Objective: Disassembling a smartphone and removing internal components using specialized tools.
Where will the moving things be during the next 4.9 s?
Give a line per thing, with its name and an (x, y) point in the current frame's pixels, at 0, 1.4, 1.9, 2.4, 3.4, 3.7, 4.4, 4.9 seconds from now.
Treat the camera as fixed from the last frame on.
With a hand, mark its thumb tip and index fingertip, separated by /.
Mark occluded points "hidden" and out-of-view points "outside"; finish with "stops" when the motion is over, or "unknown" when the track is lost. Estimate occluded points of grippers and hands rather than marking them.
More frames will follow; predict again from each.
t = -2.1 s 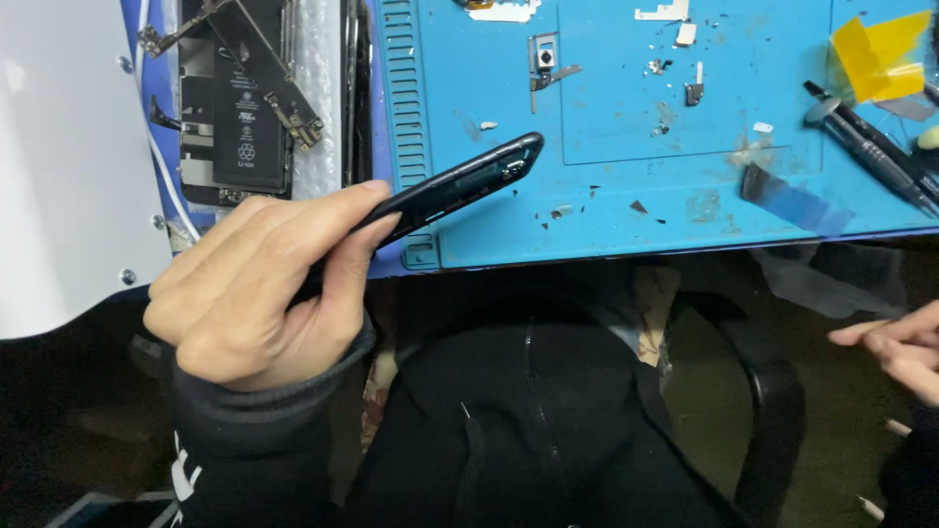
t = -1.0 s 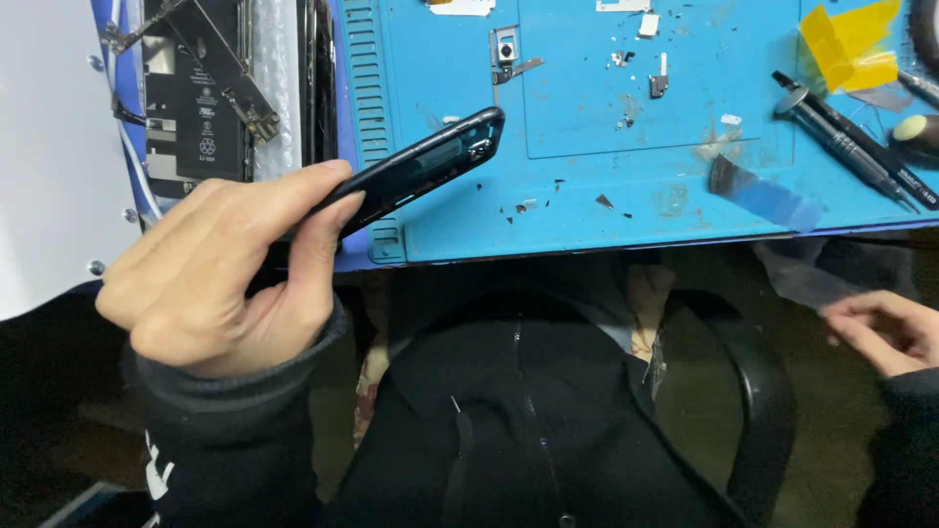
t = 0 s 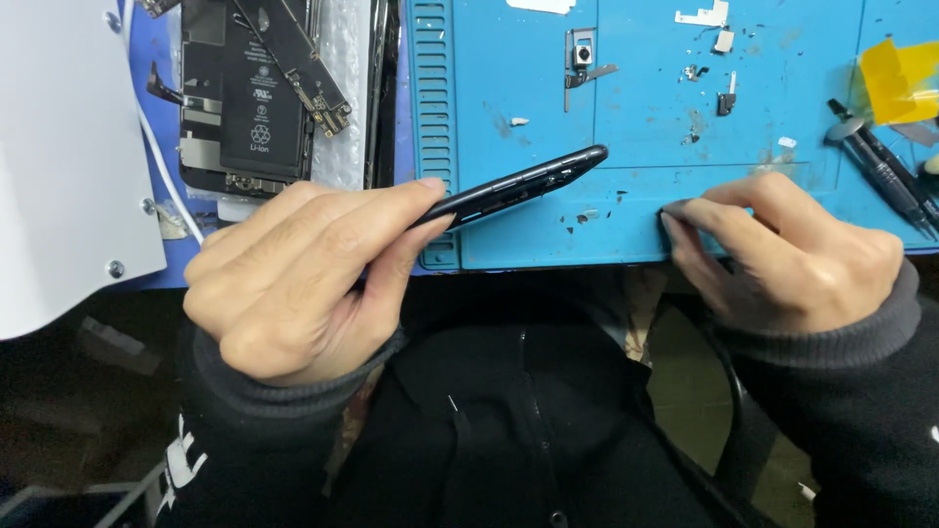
left hand: (435, 205)/(427, 170) (445, 211)/(438, 181) (424, 185)/(426, 163) (418, 174)/(416, 167) (429, 198)/(407, 163) (431, 200)/(411, 168) (440, 200)/(428, 168) (419, 184)/(425, 164)
right hand: (676, 231)/(692, 209) (827, 322)/(822, 316) unknown

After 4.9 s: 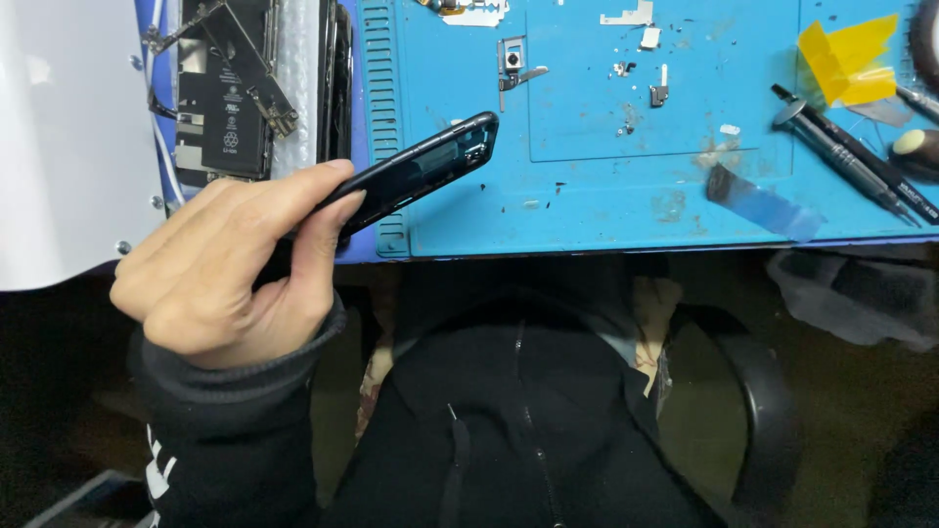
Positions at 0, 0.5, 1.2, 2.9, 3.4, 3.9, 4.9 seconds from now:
black phone housing with cracked back: (376, 192) (376, 186) (338, 200) (308, 183) (333, 196) (334, 188) (328, 206)
left hand: (347, 179)/(336, 158) (349, 176)/(333, 155) (324, 204)/(280, 176) (262, 201)/(250, 175) (286, 205)/(274, 178) (295, 183)/(270, 164) (292, 200)/(259, 181)

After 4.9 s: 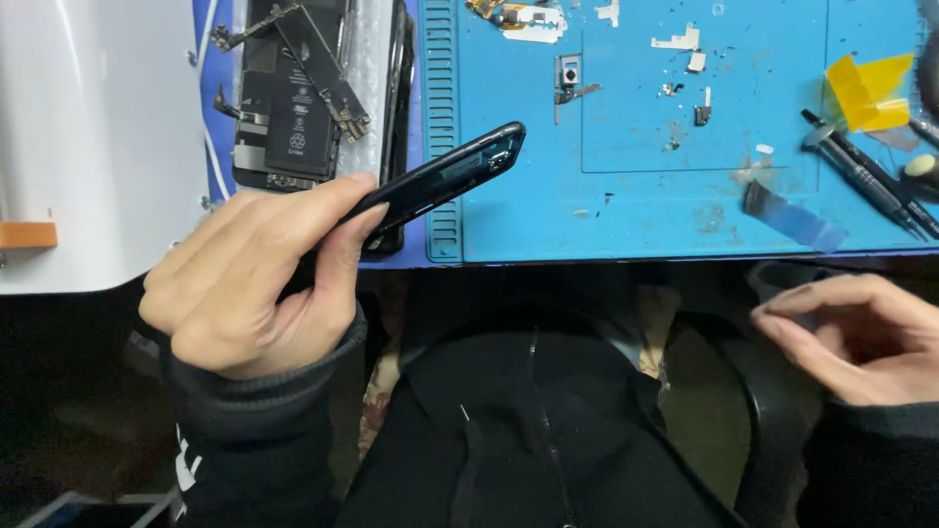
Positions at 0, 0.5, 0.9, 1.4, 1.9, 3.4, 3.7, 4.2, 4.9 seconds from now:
black phone housing with cracked back: (408, 198) (457, 191) (470, 183) (456, 195) (453, 189) (480, 193) (479, 190) (479, 209) (472, 201)
left hand: (369, 192)/(354, 170) (424, 184)/(419, 163) (430, 177)/(431, 160) (429, 196)/(417, 164) (426, 192)/(412, 158) (439, 184)/(444, 172) (438, 189)/(439, 171) (448, 207)/(442, 178) (438, 197)/(436, 168)

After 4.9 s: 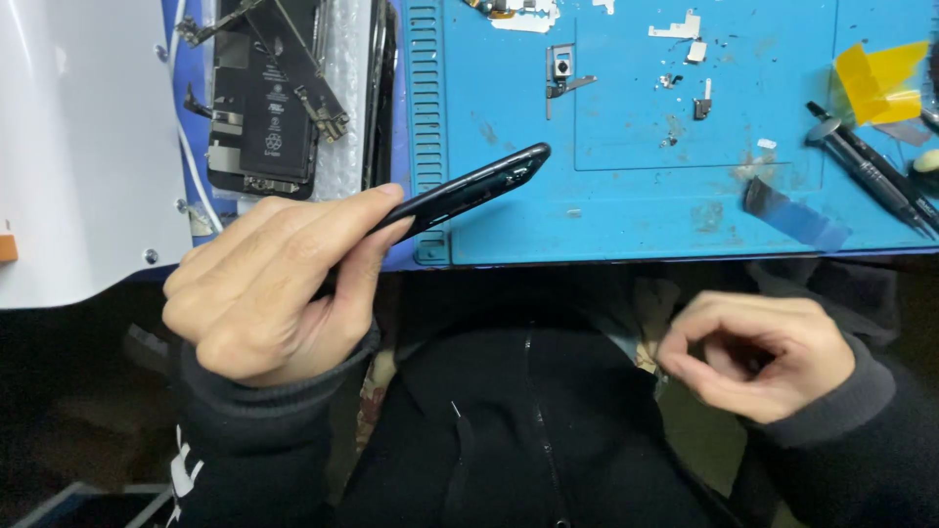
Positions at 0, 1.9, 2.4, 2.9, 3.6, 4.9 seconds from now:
black phone housing with cracked back: (431, 208) (441, 250) (426, 258) (416, 236) (437, 225) (459, 231)
crumpled white cloth: hidden hidden hidden hidden (645, 359) (669, 196)
left hand: (397, 204)/(387, 174) (394, 231)/(389, 222) (376, 239)/(374, 229) (378, 219)/(370, 203) (404, 216)/(392, 194) (421, 227)/(414, 201)

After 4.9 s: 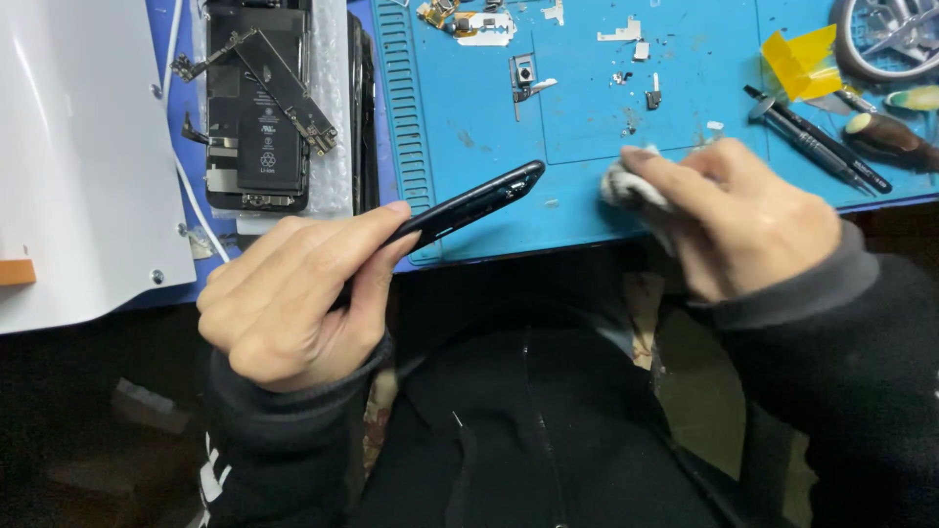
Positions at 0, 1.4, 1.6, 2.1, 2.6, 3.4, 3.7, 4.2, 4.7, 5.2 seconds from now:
black phone housing with cracked back: (437, 223) (551, 178) (542, 176) (549, 177) (552, 187) (567, 171) (559, 204) (572, 217) (525, 167) (601, 193)
left hand: (403, 222)/(394, 197) (516, 146)/(516, 127) (499, 137)/(513, 124) (530, 170)/(526, 121) (518, 158)/(529, 123) (545, 202)/(508, 120) (465, 186)/(578, 188) (462, 198)/(588, 187) (496, 217)/(542, 151) (601, 257)/(547, 93)

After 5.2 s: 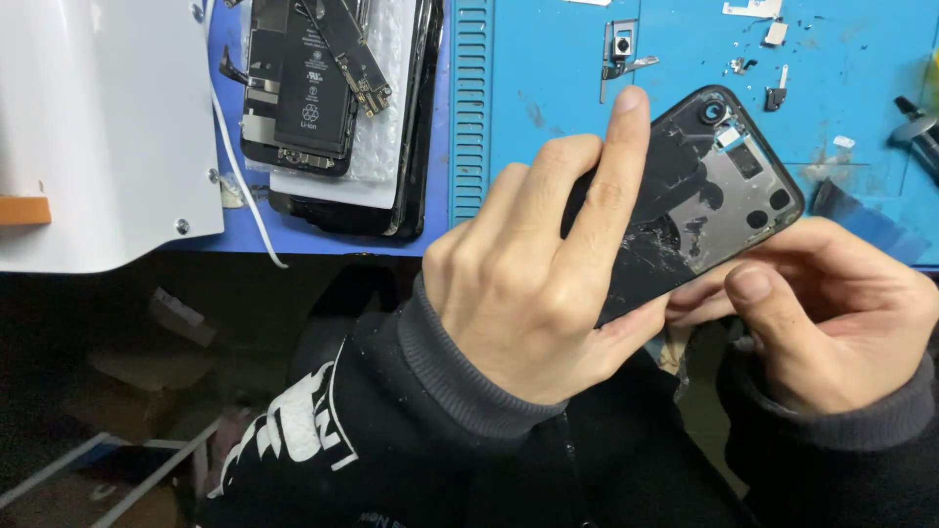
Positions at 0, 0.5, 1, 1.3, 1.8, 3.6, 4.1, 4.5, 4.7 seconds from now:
black phone housing with cracked back: (668, 213) (659, 255) (613, 272) (586, 300) (563, 273) (575, 273) (590, 274) (590, 273) (584, 268)
flat black pry tool: outside outside outside outside outside hidden hidden (852, 298) (768, 325)
left hand: (654, 291)/(632, 87) (654, 356)/(615, 135) (612, 277)/(636, 191) (507, 221)/(631, 217) (489, 199)/(609, 185) (499, 202)/(625, 191) (501, 208)/(626, 209) stops
right hand: (748, 260)/(736, 239) (766, 197)/(738, 197) (701, 219)/(687, 206) (765, 247)/(753, 222) (925, 230)/outside unknown

